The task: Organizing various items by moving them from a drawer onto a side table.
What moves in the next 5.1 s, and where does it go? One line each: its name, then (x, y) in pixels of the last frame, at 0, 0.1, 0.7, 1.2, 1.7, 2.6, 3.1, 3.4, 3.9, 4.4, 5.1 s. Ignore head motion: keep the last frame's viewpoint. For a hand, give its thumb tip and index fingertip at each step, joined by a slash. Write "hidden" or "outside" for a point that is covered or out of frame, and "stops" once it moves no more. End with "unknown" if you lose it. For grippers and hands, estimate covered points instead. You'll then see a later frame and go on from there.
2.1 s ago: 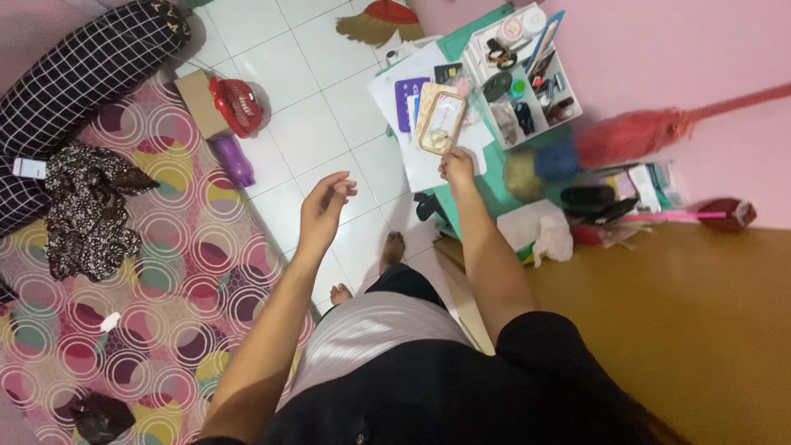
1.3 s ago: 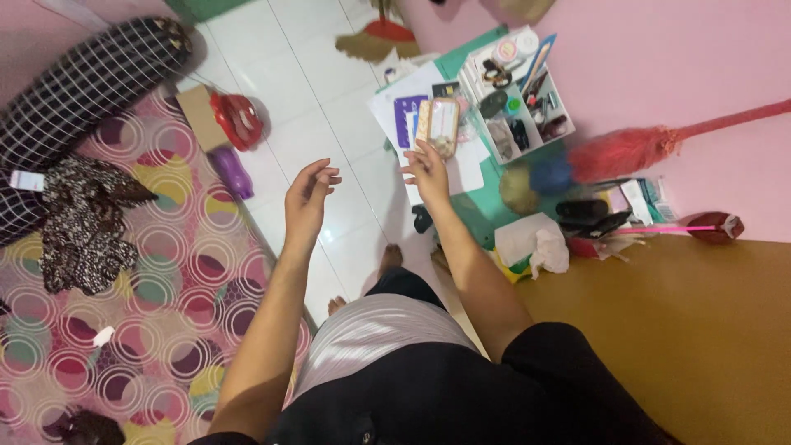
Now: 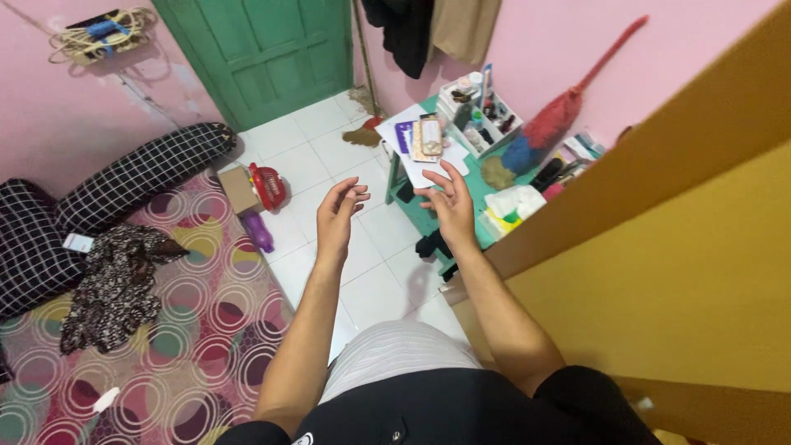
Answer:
left hand: (353, 193)/(357, 180) (365, 193)/(370, 180) (431, 231)/(434, 214) (418, 236)/(423, 219) (430, 252)/(439, 242) (610, 366)/(620, 364) (619, 377)/(626, 371) (619, 381)/(626, 377) (614, 378)/(618, 373) (638, 420)/(641, 367) (621, 406)/(624, 383)
right hand: (434, 191)/(444, 162) (445, 196)/(454, 166) (476, 228)/(482, 200) (471, 236)/(479, 207) (499, 278)/(510, 253) (671, 426)/(676, 414) (655, 418)/(675, 398) (638, 422)/(661, 391) (673, 435)/(676, 427) (709, 438)/(716, 429) outside/(744, 419)

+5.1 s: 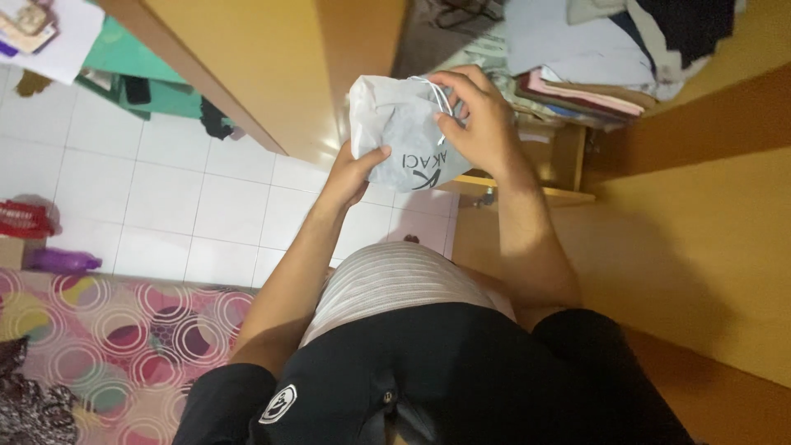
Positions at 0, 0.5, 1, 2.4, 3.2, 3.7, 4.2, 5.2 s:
white AKACI drawstring bag: (408, 133) (334, 138) (189, 160) (126, 90) (151, 85) (195, 55) (226, 59) (199, 33)
left hand: (386, 150)/(389, 128) (328, 159)/(330, 138) (221, 180)/(223, 164) (134, 135)/(83, 122) (128, 91)/(129, 80) (100, 82)/(98, 70) (85, 83)/(88, 73) (76, 85)/(82, 74)
right hand: (440, 118)/(433, 79) (389, 86)/(380, 67) (251, 126)/(236, 103) (199, 112)/(200, 111) (200, 91)/(202, 87) (226, 58)/(231, 54) (249, 58)/(270, 60) (210, 85)/(194, 57)

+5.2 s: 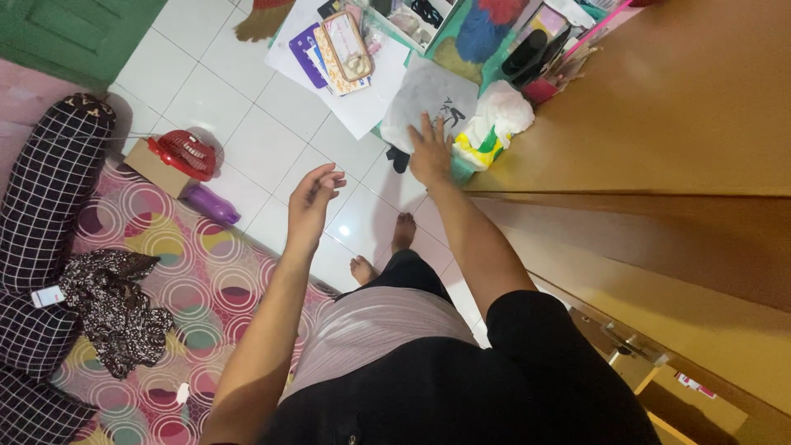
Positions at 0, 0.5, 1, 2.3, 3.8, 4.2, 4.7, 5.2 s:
white AKACI drawstring bag: (430, 109) (411, 108) (388, 267) stops
white and pink flat packet: hidden hidden hidden hidden hidden hidden (640, 307) (610, 266)
white and pink flat packet: hidden hidden hidden hidden hidden (660, 309) (660, 309) (649, 292)
left hand: (330, 182)/(334, 166) (307, 161)/(308, 140) (315, 186)/(306, 153) (513, 305)/(509, 264) (539, 350)/(548, 321) (581, 361)/(594, 339) (632, 325)/(619, 307) (599, 272)/(596, 261)
right hand: (414, 158)/(410, 125) (372, 128)/(385, 88) (395, 146)/(405, 93) (618, 326)/(636, 283) (595, 366)/(617, 332) (658, 369)/(676, 344) (649, 308)/(650, 305) (630, 289)/(642, 293)

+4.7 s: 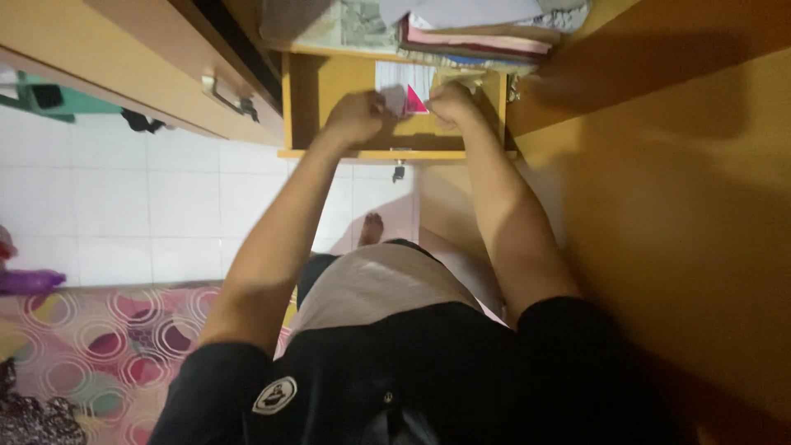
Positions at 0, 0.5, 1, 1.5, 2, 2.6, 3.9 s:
white and pink flat packet: (392, 94) (382, 87) (372, 93) (372, 97) (388, 105) (377, 129) (100, 194)
white and pink flat packet: (418, 90) (412, 87) (401, 91) (396, 93) (431, 103) (460, 133) (183, 214)
left hand: (393, 112)/(383, 106) (379, 99)/(376, 93) (372, 93)/(360, 94) (375, 111)/(357, 97) (378, 121)/(366, 118) (351, 150)/(350, 150) (155, 224)/(162, 206)
right hand: (427, 104)/(431, 103) (410, 99)/(428, 100) (405, 103)/(412, 105) (403, 107)/(404, 106) (448, 114)/(444, 110) (490, 144)/(486, 136) (238, 217)/(232, 213)

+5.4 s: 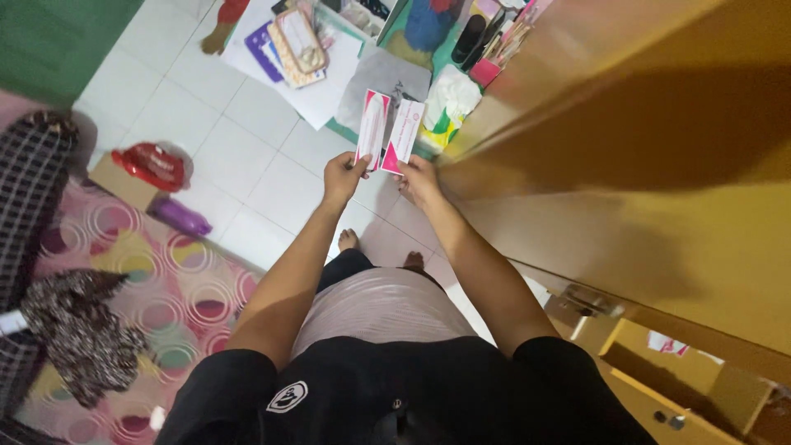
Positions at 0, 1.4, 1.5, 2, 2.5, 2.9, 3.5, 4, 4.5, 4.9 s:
white and pink flat packet: (373, 130) (368, 104) (368, 104) (368, 104) (368, 104) (368, 104) (368, 104) (368, 104) (368, 104) hidden
white and pink flat packet: (402, 136) (383, 117) (383, 117) (383, 117) (383, 117) (383, 117) (383, 117) (383, 117) (383, 117) hidden
left hand: (368, 156)/(368, 161) (357, 119)/(356, 118) (357, 116)/(357, 113) (330, 75)/(329, 38) (283, 139)/(290, 52) (232, 141)/(237, 57) (192, 152)/(199, 91) (220, 150)/(230, 100) (349, 125)/(366, 83) (495, 147)/(506, 128)
right hand: (398, 162)/(396, 159) (386, 154)/(385, 157) (379, 140)/(378, 139) (374, 83)/(390, 31) (351, 111)/(357, 18) (304, 102)/(306, 13) (269, 104)/(267, 43) (294, 114)/(300, 58) (426, 118)/(451, 69) (572, 160)/(578, 151)

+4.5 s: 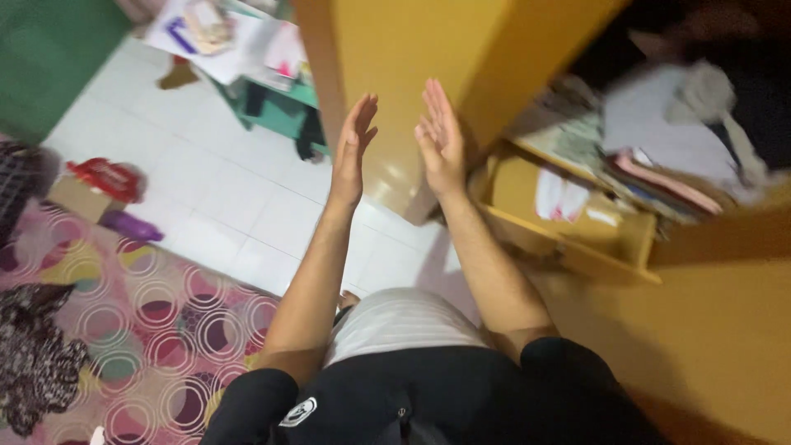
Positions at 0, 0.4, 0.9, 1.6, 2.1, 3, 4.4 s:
white and pink flat packet: hidden hidden (512, 182) (501, 178) (485, 171) (477, 178) (307, 142)
white and pink flat packet: hidden hidden hidden hidden (538, 170) (542, 201) (381, 124)
left hand: (350, 134)/(362, 99) (483, 153)/(491, 137) (492, 178)/(496, 166) (484, 168)/(488, 158) (487, 172)/(480, 152) (468, 177)/(473, 169) (304, 175)/(294, 142)
right hand: (419, 128)/(439, 84) (552, 165)/(557, 157) (523, 190)/(532, 184) (503, 173)/(509, 178) (493, 169)/(491, 177) (535, 206)/(552, 184) (384, 142)/(378, 123)

